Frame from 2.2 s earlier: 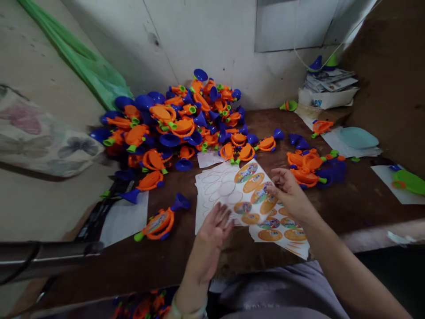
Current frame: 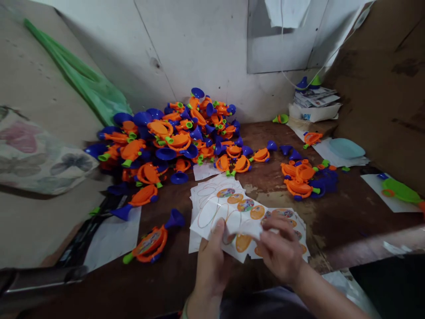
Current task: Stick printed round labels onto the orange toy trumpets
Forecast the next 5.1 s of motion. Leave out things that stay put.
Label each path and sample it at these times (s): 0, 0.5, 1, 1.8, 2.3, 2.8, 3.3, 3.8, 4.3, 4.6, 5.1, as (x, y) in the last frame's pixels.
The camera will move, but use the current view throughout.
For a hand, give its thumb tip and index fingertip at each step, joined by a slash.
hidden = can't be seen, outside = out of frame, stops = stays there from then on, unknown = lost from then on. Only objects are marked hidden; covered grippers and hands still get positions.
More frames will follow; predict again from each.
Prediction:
sheet of oval labels: (229, 222) (223, 203) (209, 199) stops
orange toy trumpet: (261, 155) (261, 155) (265, 147) (213, 219) (226, 227) (226, 222) (224, 220) (223, 226) (223, 225) (231, 211) (218, 228)
oval cartoon label: (247, 191) (261, 134) (258, 132) (290, 163) (268, 172) (266, 167) (267, 171) (262, 166) (241, 167) (235, 186) (221, 228)
oval orange label: (244, 241) hidden hidden (255, 198) (237, 226) (237, 224) (234, 223) (233, 229) (233, 222) hidden hidden
left hand: (220, 213)/(220, 205) (213, 209)/(194, 195) (223, 219)/(213, 202) (212, 218)/(201, 207) (237, 249)/(216, 215) (234, 237)/(217, 214) (228, 229)/(214, 213) (228, 237)/(214, 220) (225, 231)/(220, 213) (243, 237)/(222, 206) (228, 237)/(216, 210)
right hand: (253, 244)/(242, 248) (260, 158)/(259, 142) (265, 150)/(261, 135) (259, 202)/(288, 173) (241, 219)/(274, 178) (239, 218)/(272, 179) (242, 216)/(273, 183) (240, 210)/(261, 179) (241, 206)/(257, 172) (242, 224)/(255, 193) (234, 216)/(245, 212)

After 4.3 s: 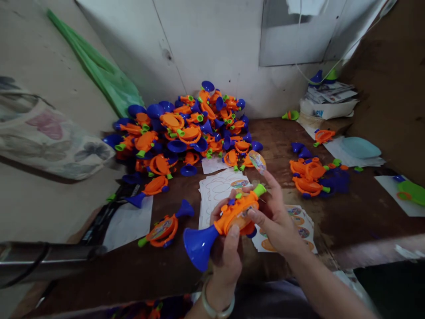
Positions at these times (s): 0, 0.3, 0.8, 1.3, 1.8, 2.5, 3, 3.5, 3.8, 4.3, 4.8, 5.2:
sheet of oval labels: (224, 189) (224, 189) (224, 189) (224, 189) (224, 189) (224, 189) (233, 198) (233, 195) (231, 196) (234, 235) (246, 240) (238, 237)
orange toy trumpet: (238, 214) (245, 202) (235, 216) (233, 215) (230, 214) (227, 216) (150, 227) (142, 232) stops
oval cartoon label: (256, 160) (251, 178) (239, 216) (237, 218) (235, 218) (233, 223) (180, 227) (140, 230) stops
oval cartoon label: hidden hidden hidden hidden hidden hidden (240, 184) (241, 181) (238, 182) (238, 204) (243, 200) (247, 196)
oval orange label: hidden hidden hidden hidden hidden hidden (242, 191) (243, 189) (241, 189) (241, 216) (245, 220) (249, 224)
oval cartoon label: hidden hidden hidden hidden hidden hidden (244, 199) (246, 197) (246, 197) (246, 229) stops
oval orange label: hidden hidden hidden hidden hidden hidden (247, 208) (249, 206) (250, 205) (252, 238) (263, 249) (258, 244)
left hand: (236, 222)/(230, 205) (252, 229)/(232, 199) (240, 227)/(227, 201) (239, 230)/(227, 204) (233, 221)/(225, 203) (234, 228)/(225, 211) (177, 229)/(166, 212) (206, 219)/(206, 205) (236, 230)/(237, 210) (232, 202)/(231, 185) (249, 213)/(246, 196) (238, 201)/(232, 186)
right hand: (253, 199)/(269, 167) (252, 217)/(268, 187) (248, 207)/(258, 205) (244, 214)/(253, 207) (243, 214)/(250, 209) (247, 199)/(260, 183) (250, 196)/(253, 185) (253, 196)/(250, 189) (255, 190)/(252, 192) (253, 212)/(250, 208) (257, 215)/(248, 218) (253, 251)/(240, 263)

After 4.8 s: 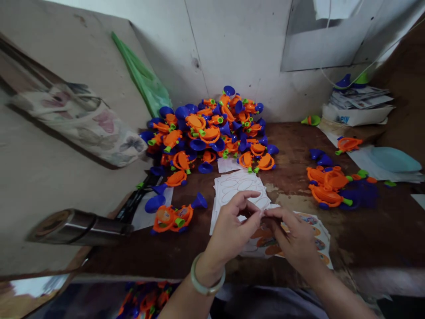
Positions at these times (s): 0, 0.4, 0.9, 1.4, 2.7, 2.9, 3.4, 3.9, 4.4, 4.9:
sheet of oval labels: (258, 237) (250, 234) (251, 229) (247, 233) (242, 184) stops
orange toy trumpet: (266, 162) (266, 162) (266, 162) (266, 162) (253, 197) (254, 205) (258, 211) (258, 209) (257, 210) (281, 183)
oval cartoon label: (256, 200) (261, 197) (268, 193) hidden hidden (293, 160) (293, 169) (298, 173) (294, 162) (334, 153)
oval orange label: (257, 220) (262, 224) (256, 219) (252, 219) (262, 211) (264, 209) (261, 216) (262, 215) (260, 216) hidden
oval cartoon label: (257, 229) (258, 230) (258, 231) (258, 228) hidden hidden hidden hidden hidden (259, 201)
oval orange label: (274, 250) (269, 244) (265, 238) (265, 236) hidden hidden hidden hidden hidden (266, 207)
left hand: (262, 213)/(260, 197) (252, 200)/(246, 186) (249, 203)/(251, 190) (253, 197)/(253, 190) (249, 200)/(245, 185) (254, 217)/(242, 192) (258, 229)/(244, 201) (254, 220)/(243, 205) (255, 223)/(243, 208) (257, 209)/(251, 195)
right hand: (269, 216)/(261, 218) (263, 250)/(250, 260) (264, 216)/(265, 197) (269, 227)/(255, 223) (269, 210)/(282, 185) (276, 198)/(303, 168) (268, 209)/(304, 178) (276, 207)/(296, 187) (268, 202)/(271, 192) (282, 196)/(319, 174)

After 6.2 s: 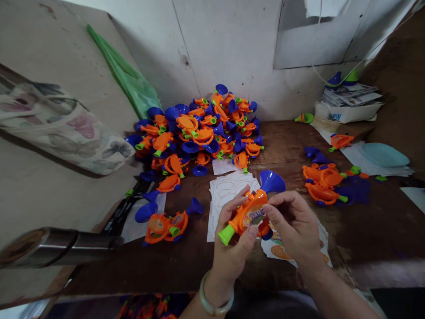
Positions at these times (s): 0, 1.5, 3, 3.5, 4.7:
sheet of oval labels: (231, 193) (239, 210) (242, 239) (245, 235) (242, 202)
orange toy trumpet: (250, 214) (176, 225) (179, 231) stops
oval cartoon label: (254, 216) hidden (182, 230) stops
oval cartoon label: hidden (253, 202) (255, 227) (281, 218) hidden
oval orange label: hidden (258, 211) (263, 235) (261, 241) (266, 188)
left hand: (255, 227)/(245, 201) (181, 254)/(202, 226) (243, 199)/(240, 213) (233, 192)/(229, 204) (247, 181)/(244, 184)
right hand: (262, 204)/(271, 208) (256, 206)/(257, 197) (268, 216)/(257, 219) (281, 232)/(278, 233) (272, 196)/(268, 182)

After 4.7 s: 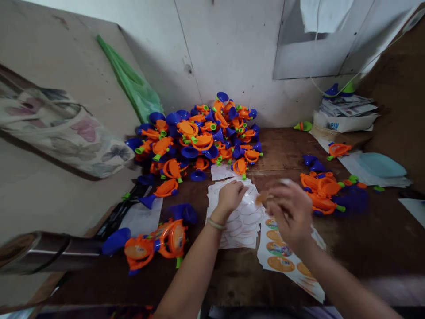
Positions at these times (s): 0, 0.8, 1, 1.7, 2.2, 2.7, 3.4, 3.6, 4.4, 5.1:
sheet of oval labels: (239, 211) (232, 205) stops
orange toy trumpet: (240, 167) (264, 183) (255, 218) (254, 227) (255, 227) (255, 229) (274, 203) (251, 224) (249, 229) (244, 229)
oval cartoon label: hidden (306, 156) (299, 173) (292, 180) (293, 183) (298, 184) (311, 188) (270, 201) (254, 234) (250, 235)
oval orange label: (264, 197) (284, 162) (280, 172) (258, 233) (258, 232) (262, 234) hidden hidden hidden hidden
left hand: (246, 188)/(242, 191) (250, 207)/(256, 204) (247, 209)/(249, 197) (257, 246)/(242, 218) (251, 234)/(239, 217) (256, 241)/(244, 224) (262, 236)/(251, 209) (257, 234)/(243, 205) (251, 247)/(243, 220) (248, 243)/(241, 227)
right hand: (269, 205)/(265, 191) (281, 186)/(313, 163) (278, 214)/(313, 187) (268, 224)/(307, 190) (267, 224)/(307, 193) (271, 219)/(307, 196) (273, 215)/(292, 199) (257, 253)/(272, 214) (259, 222)/(262, 223) (257, 219)/(254, 218)

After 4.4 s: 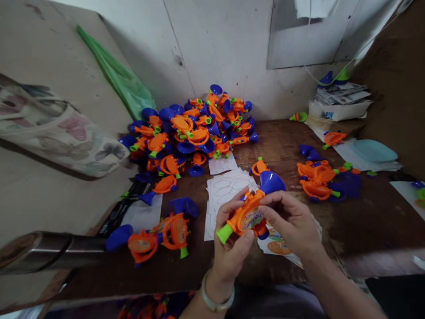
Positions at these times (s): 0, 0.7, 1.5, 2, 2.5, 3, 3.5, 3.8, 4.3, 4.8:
sheet of oval labels: (282, 239) (282, 239) (282, 239) (282, 239) (282, 239) (293, 239) (301, 236) (294, 248) (283, 233) (288, 265)
orange toy trumpet: (176, 230) (176, 230) (180, 230) outside hidden hidden hidden hidden hidden hidden
orange toy trumpet: (248, 215) (243, 216) (116, 278) hidden hidden hidden hidden hidden hidden hidden
oval cartoon label: (252, 219) (248, 220) (116, 277) hidden hidden hidden hidden hidden hidden hidden
left hand: (250, 231)/(241, 207) (247, 228)/(240, 213) (97, 269)/(100, 272) unknown
right hand: (256, 208)/(259, 208) (255, 206)/(252, 204) (178, 220)/(186, 192) outside (274, 250)/(265, 237) (289, 257)/(279, 246) (304, 247)/(286, 244) (307, 250)/(295, 255) (288, 232)/(283, 220) (286, 230)/(272, 223)

